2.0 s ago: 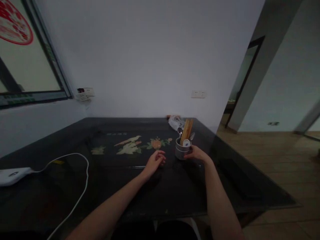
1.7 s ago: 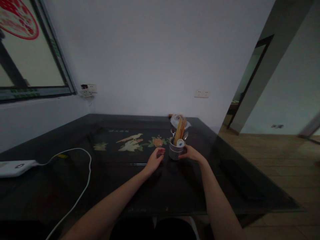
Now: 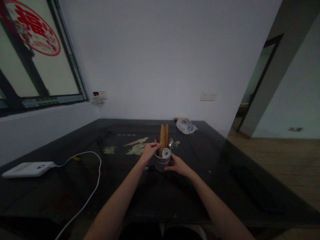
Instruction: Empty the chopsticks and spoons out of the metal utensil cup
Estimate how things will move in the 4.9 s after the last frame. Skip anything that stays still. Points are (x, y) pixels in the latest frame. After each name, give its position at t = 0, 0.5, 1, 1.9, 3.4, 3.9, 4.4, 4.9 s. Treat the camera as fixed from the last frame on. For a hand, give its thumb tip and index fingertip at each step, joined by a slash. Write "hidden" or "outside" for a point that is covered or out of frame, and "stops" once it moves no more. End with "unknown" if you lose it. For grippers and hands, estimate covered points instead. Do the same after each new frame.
bunch of wooden chopsticks with metal spoon: (162, 140) (163, 140) (157, 136) (129, 156) (131, 161) (133, 160) stops
left hand: (162, 144)/(162, 147) (163, 145)/(162, 148) (159, 137)/(159, 139) (136, 149)/(133, 153) (132, 151)/(131, 152) (133, 153)/(133, 150) (135, 155)/(134, 151) (137, 157)/(134, 153)

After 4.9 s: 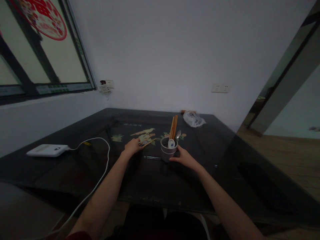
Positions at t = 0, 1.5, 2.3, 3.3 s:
bunch of wooden chopsticks with metal spoon: (140, 148) (138, 151) (135, 153) (135, 153)
left hand: (144, 147)/(140, 142) (141, 138)/(140, 135) (170, 159)/(169, 141) (171, 159)/(169, 142)
right hand: (170, 160)/(171, 147) (170, 160)/(171, 147) (183, 146)/(181, 143) (171, 142)/(173, 139)

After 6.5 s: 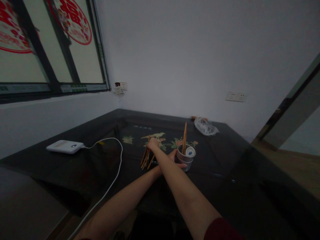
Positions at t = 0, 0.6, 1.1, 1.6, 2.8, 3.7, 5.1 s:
wooden chopstick: (185, 138) (185, 138) (185, 138) (185, 138) (185, 138) (193, 134) (154, 157)
right hand: (147, 147)/(148, 144) (147, 137)/(146, 137) (190, 132)/(187, 139) (192, 147)/(193, 148) (189, 149)/(188, 149) (188, 151)/(186, 151) (189, 148)/(185, 147)

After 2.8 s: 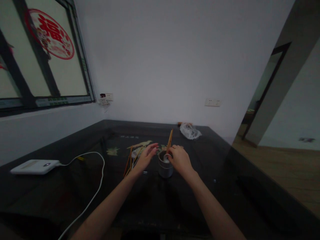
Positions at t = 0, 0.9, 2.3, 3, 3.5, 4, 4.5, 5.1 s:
wooden chopstick: (170, 143) (173, 140) (135, 167) (154, 164) (154, 164) (154, 164) (149, 164) hidden
white ceramic soup spoon: (166, 158) (166, 159) (165, 158) (158, 149) (165, 147) (168, 143) (160, 148) (142, 162)
left hand: (156, 148)/(158, 145) (170, 148)/(171, 149) (139, 153)/(138, 153) (133, 152)/(133, 152) (132, 153)/(131, 152) (150, 158)/(153, 154) (154, 165)/(153, 162) (141, 159)/(141, 157)
right hand: (169, 155)/(169, 155) (168, 156)/(166, 157) (168, 154)/(166, 153) (160, 141)/(158, 141) (169, 139)/(166, 139) (174, 137)/(170, 134) (166, 141)/(160, 138) (145, 150)/(143, 150)

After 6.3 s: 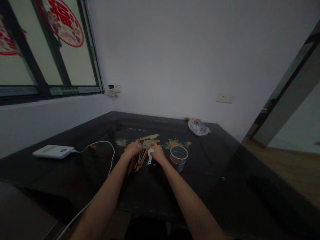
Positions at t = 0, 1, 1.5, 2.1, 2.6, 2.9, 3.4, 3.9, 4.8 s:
metal utensil cup: (178, 159) (178, 159) (178, 159) (178, 159) (178, 159) (181, 159) (180, 160) (165, 141) (131, 145)
white ceramic soup spoon: (150, 155) (153, 146) (154, 148) (148, 150) (160, 148) stops
left hand: (142, 147)/(139, 143) (147, 152)/(145, 143) (148, 151)/(145, 143) (146, 147)/(145, 141) (158, 142)/(160, 140) (175, 162)/(171, 142) (179, 170)/(176, 152) (165, 148)/(161, 139) (134, 149)/(128, 143)
right hand: (153, 153)/(152, 147) (154, 149)/(154, 148) (153, 148)/(154, 148) (151, 146)/(152, 145) (175, 167)/(174, 173) (196, 149)/(193, 150) (184, 160)/(182, 158) (188, 154)/(186, 154) (184, 156)/(184, 160)

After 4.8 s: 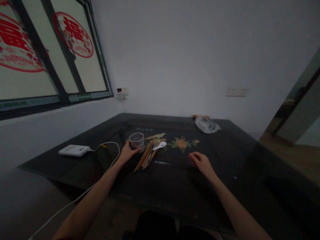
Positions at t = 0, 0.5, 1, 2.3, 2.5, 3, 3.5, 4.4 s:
left hand: (140, 148)/(135, 142) (140, 148)/(135, 142) (141, 148)/(136, 141) (174, 144)/(174, 142) (189, 155)/(191, 154) (190, 157)/(194, 159) (190, 157)/(193, 160) (191, 158)/(195, 163)
right hand: (190, 154)/(189, 158) (189, 155)/(189, 159) (189, 155)/(188, 160) (186, 156)/(185, 159) (183, 158)/(182, 167) (181, 161)/(180, 169) (181, 161)/(179, 167) (180, 163)/(179, 170)

